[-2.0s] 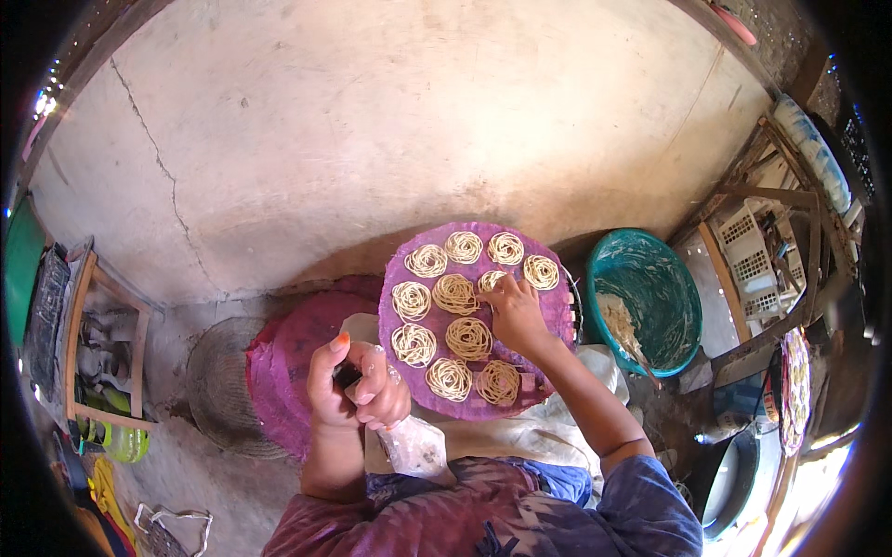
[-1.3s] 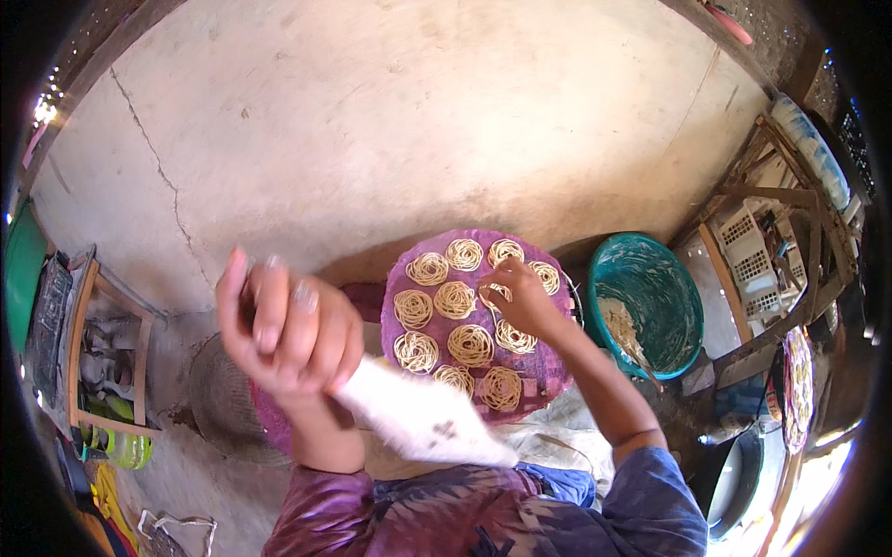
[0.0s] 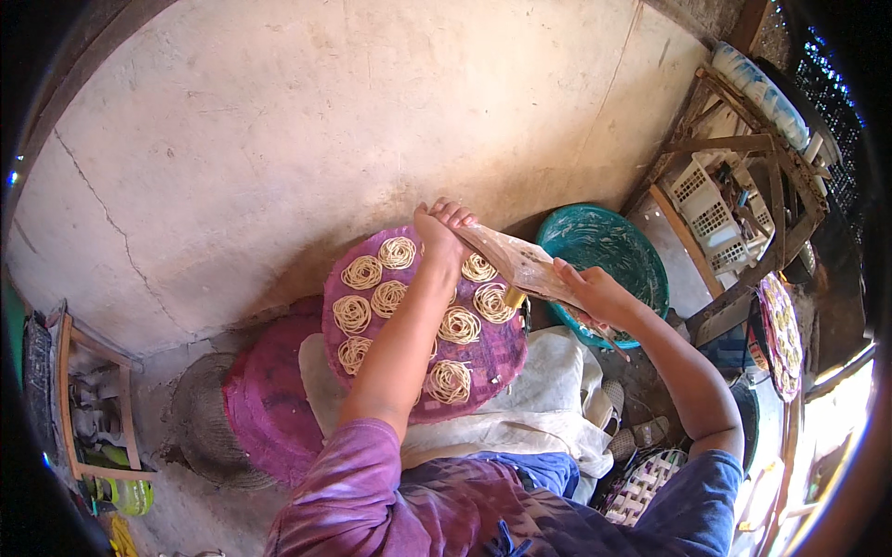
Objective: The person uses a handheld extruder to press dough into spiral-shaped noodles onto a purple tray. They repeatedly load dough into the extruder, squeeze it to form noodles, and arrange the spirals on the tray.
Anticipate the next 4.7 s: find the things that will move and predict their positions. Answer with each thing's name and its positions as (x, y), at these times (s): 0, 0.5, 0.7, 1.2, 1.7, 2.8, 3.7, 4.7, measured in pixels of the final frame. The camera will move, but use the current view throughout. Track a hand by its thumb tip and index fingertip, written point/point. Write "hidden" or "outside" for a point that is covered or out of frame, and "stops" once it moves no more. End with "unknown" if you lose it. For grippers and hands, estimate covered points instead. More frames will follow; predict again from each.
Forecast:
light wooden extruder plunger: (523, 265) (521, 260) (516, 255) (478, 227) (479, 380) (542, 191) hidden (419, 214)
dark extruder body with brass barrel: (516, 292) (519, 291) (516, 285) (452, 255) (436, 366) (411, 145) (370, 254) (518, 258)
dough-covered spatula: (613, 347) (613, 347) (613, 347) (613, 347) (613, 347) hidden (604, 282) (647, 280)
left hand: (425, 199)/(435, 211) (427, 198)/(430, 213) (420, 201)/(417, 213) (327, 123)/(371, 134) (495, 393)/(506, 392) (451, 174)/(457, 146) (407, 245)/(402, 218) (518, 253)/(509, 229)
right hand: (556, 261)/(569, 309) (574, 250)/(522, 281) (547, 263)/(513, 285) (567, 248)/(524, 247) (518, 304)/(491, 305) (587, 250)/(578, 257) (609, 297)/(610, 296) (654, 296)/(643, 290)

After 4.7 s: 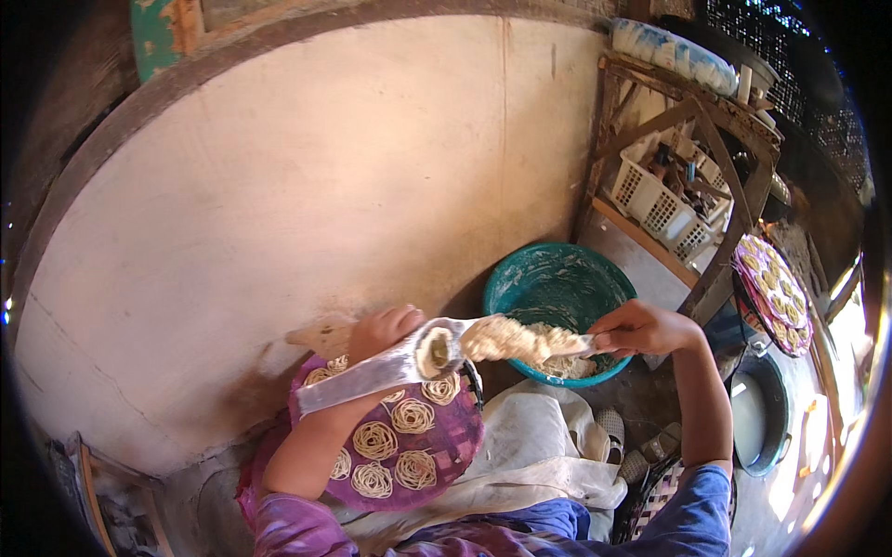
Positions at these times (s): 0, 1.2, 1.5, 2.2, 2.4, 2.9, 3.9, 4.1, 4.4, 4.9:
light wooden extruder plunger: (328, 338) (297, 350) (288, 353) (296, 336) (327, 354) (431, 401) (507, 379) (509, 383) (480, 404) (509, 348)
dark extruder body with brass barrel: (433, 352) (326, 292) (414, 341) (389, 292) (375, 273) (298, 296) (405, 420) (408, 418) (416, 432) (429, 407)
dough-covered spatula: (564, 343) (459, 335) (455, 361) (447, 329) (433, 363) (577, 374) stops
scoop of pale dough: (502, 340) (323, 296) (413, 348) (393, 292) (375, 273) (385, 325) (407, 420) (408, 417) hidden hidden
left hand: (433, 347)/(416, 328) (352, 298)/(337, 281) (407, 338)/(385, 316) (385, 298)/(373, 286) (382, 283)/(370, 272) (322, 305)/(324, 309) (417, 439)/(408, 406) (420, 436)/(413, 406) (442, 457)/(438, 430) (434, 434)/(447, 358)
right hand: (593, 342)/(583, 337) (537, 362)/(527, 342) (523, 386)/(494, 356) (482, 383)/(472, 347) (486, 402)/(474, 373) (506, 376)/(467, 389) (534, 349)/(466, 377) (530, 363)/(477, 370) (482, 463)/(483, 375) (560, 406)/(500, 443)

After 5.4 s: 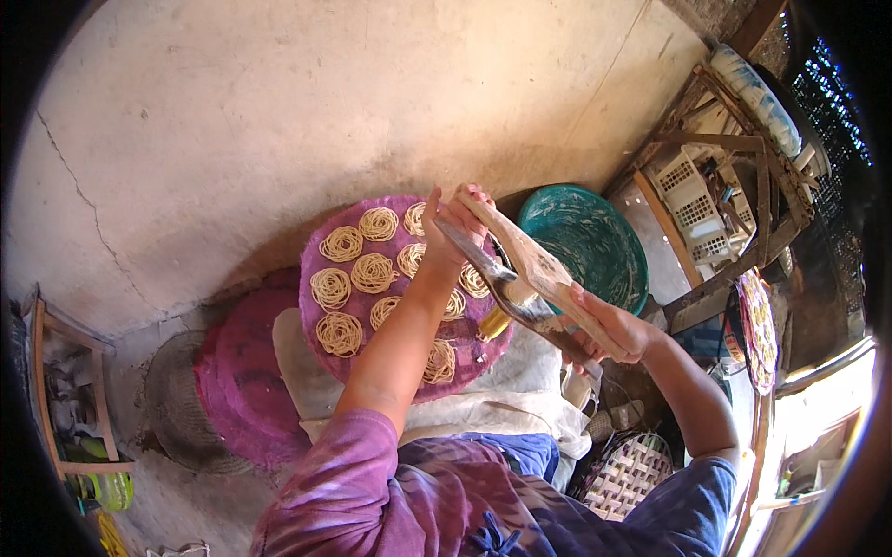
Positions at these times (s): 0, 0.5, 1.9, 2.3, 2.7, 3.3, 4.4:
light wooden extruder plunger: (537, 267) (537, 262) (553, 275) (547, 285) (577, 291) (677, 289) (675, 295)
dark extruder body with brass barrel: (513, 297) (511, 289) (518, 285) (512, 283) (541, 284) (647, 286) (639, 286)
empty purple mesh sheet: (254, 376) (254, 376) (254, 376) (254, 376) (254, 376) (262, 372) (163, 362)
left hand: (428, 179)/(462, 182) (407, 159)/(440, 168) (499, 270)/(501, 273) (495, 284)/(487, 291) (464, 357)/(464, 324) (260, 410)/(231, 412) (129, 295)/(129, 289)
right hand: (581, 286)/(555, 333) (580, 285)/(562, 332) (588, 324)/(568, 344) (575, 335)/(555, 330) (599, 350)/(570, 343) (663, 350)/(612, 315) (665, 351)/(607, 311)

